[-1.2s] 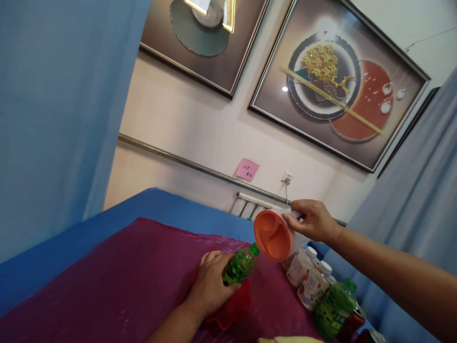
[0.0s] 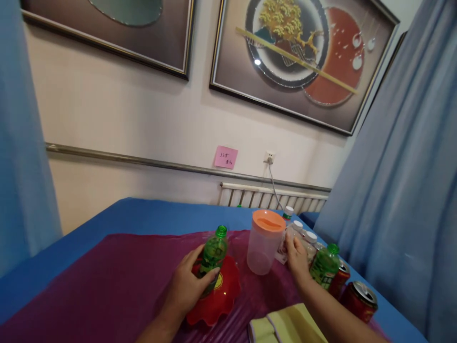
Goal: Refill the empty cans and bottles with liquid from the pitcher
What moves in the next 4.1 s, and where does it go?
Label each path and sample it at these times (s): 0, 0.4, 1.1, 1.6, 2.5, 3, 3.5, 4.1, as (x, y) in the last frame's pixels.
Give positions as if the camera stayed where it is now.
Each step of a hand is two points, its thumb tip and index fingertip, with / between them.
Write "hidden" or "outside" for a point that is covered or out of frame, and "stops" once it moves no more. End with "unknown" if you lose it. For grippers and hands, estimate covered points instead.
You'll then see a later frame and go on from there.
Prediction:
green plastic bottle: (213, 257) (215, 256) (257, 259) (346, 289) (342, 294) stops
left hand: (213, 267)/(206, 245) (216, 267)/(208, 243) (227, 273)/(220, 242) (220, 260)/(214, 243) (213, 257)/(208, 241) (176, 230)/(171, 226) (165, 243)/(161, 229) (205, 208)/(176, 183)
right hand: (288, 233)/(286, 247) (270, 279)/(277, 253) (253, 273)/(263, 247) (340, 288)/(354, 278) outside/(252, 342) unknown

